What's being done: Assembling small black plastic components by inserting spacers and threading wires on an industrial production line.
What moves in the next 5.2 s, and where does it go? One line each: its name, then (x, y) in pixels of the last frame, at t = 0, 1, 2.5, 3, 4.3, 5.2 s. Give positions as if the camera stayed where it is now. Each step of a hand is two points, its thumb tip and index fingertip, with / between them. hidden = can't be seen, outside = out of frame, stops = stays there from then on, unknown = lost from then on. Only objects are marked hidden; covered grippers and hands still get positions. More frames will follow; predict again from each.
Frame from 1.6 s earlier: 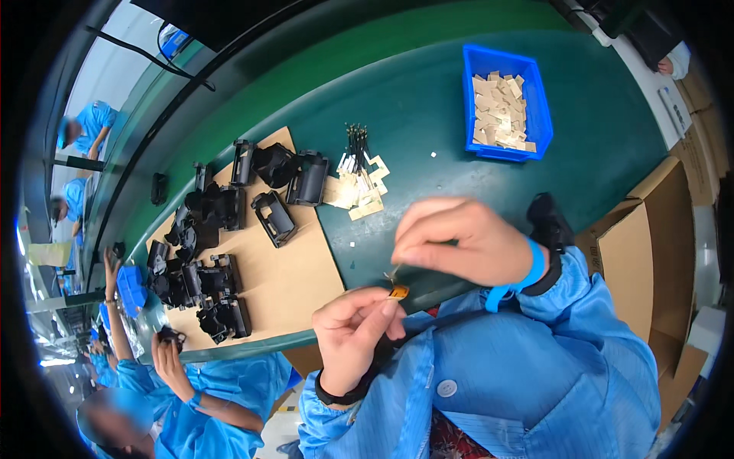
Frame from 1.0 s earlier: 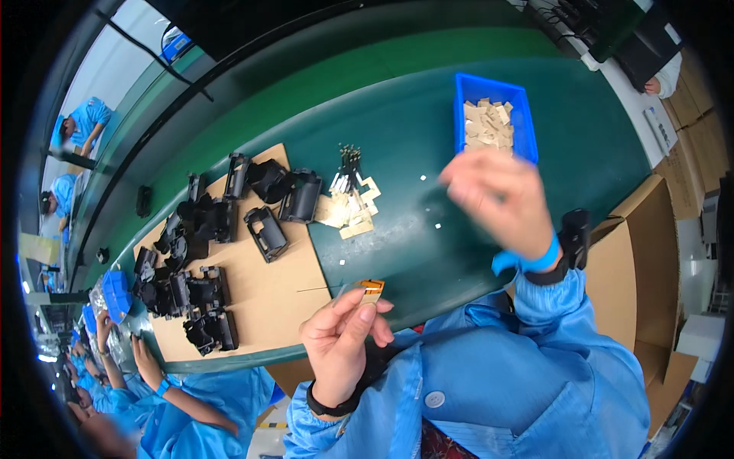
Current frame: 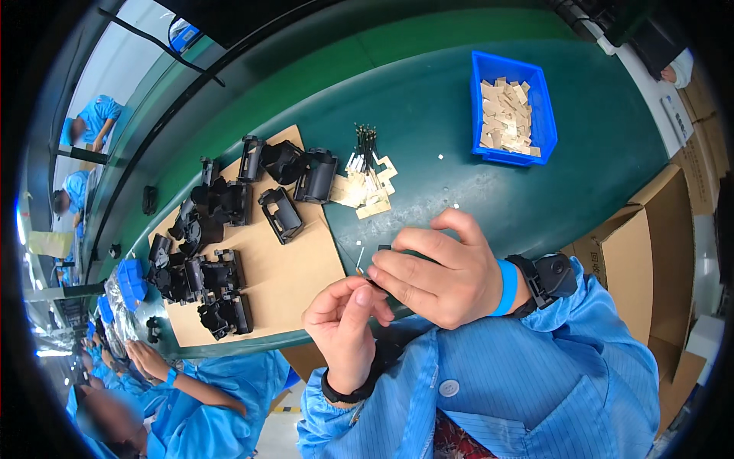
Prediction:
black and amber adhesive flex strip with thin wire: (372, 275) (372, 275) (372, 273) (375, 269) (372, 273) (384, 251)
left hand: (362, 290)/(365, 279) (373, 291)/(375, 276) (369, 283)/(358, 280) (369, 275)/(358, 270) (370, 282)/(354, 278) (352, 288)/(348, 284)
right hand: (398, 284)/(383, 270) (383, 276)/(385, 269) (382, 267)/(389, 261) (383, 263)/(384, 257) (381, 275)/(381, 270) (392, 254)/(390, 252)

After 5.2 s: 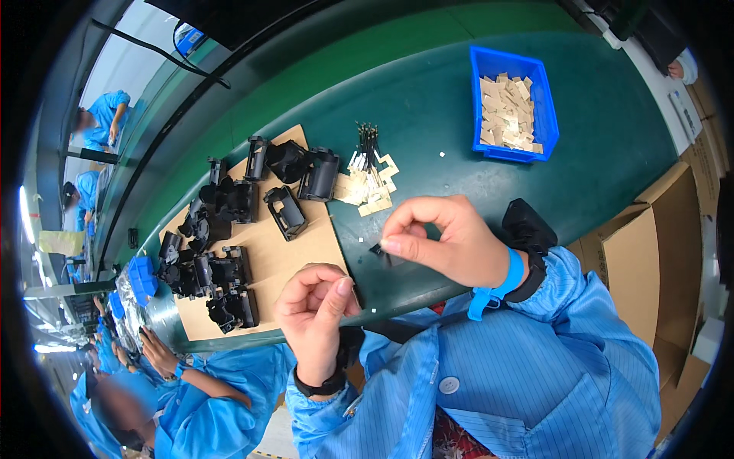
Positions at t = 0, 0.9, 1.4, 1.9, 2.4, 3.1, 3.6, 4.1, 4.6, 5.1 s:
black and amber adhesive flex strip with thin wire: (380, 249) (370, 260) (366, 262) (380, 237) (401, 220) (391, 281) (388, 275) (389, 296) (360, 288) (361, 292)
black plastic housing: (286, 212) (286, 212) (286, 212) (286, 212) (280, 232) (382, 306) (349, 243) (371, 290) (356, 260) (358, 261)
left hand: (350, 285)/(346, 281) (373, 268)/(368, 263) (370, 269)/(363, 266) (347, 255)/(336, 226) (289, 251)/(285, 243) (368, 314)/(363, 261) (338, 275)/(300, 229) (381, 321)/(357, 268) (378, 299)/(339, 258) (360, 312)/(342, 260)
right hand: (386, 252)/(386, 250) (386, 257)/(382, 248) (381, 259)/(384, 252) (392, 232)/(402, 229) (408, 211)/(407, 210) (392, 253)/(385, 256) (395, 249)/(391, 243) (391, 285)/(391, 280) (372, 279)/(378, 270) (372, 283)/(378, 275)

